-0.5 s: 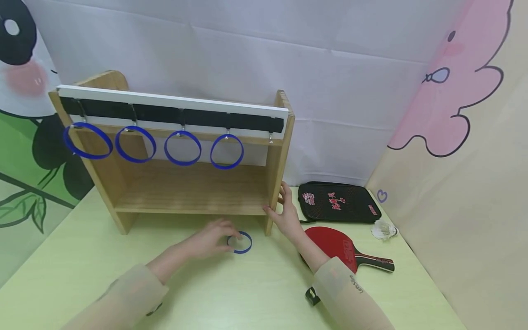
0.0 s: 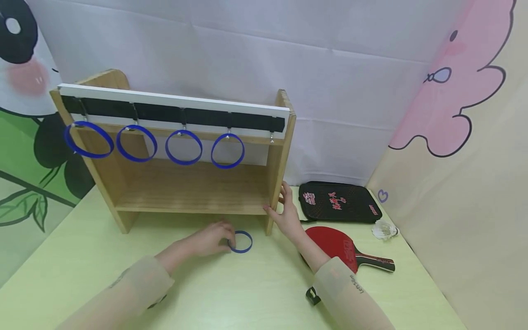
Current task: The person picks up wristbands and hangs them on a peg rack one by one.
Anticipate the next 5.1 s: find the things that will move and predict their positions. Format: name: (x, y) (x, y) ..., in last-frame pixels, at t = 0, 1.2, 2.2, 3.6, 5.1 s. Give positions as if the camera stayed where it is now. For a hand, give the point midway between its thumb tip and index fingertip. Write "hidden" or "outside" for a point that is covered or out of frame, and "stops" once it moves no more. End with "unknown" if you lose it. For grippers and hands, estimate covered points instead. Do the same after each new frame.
blue silicone wristband: (240, 242) (239, 244) (242, 244) (270, 166) (270, 156)
left hand: (226, 250) (227, 248) (236, 236) (248, 166) (243, 172)

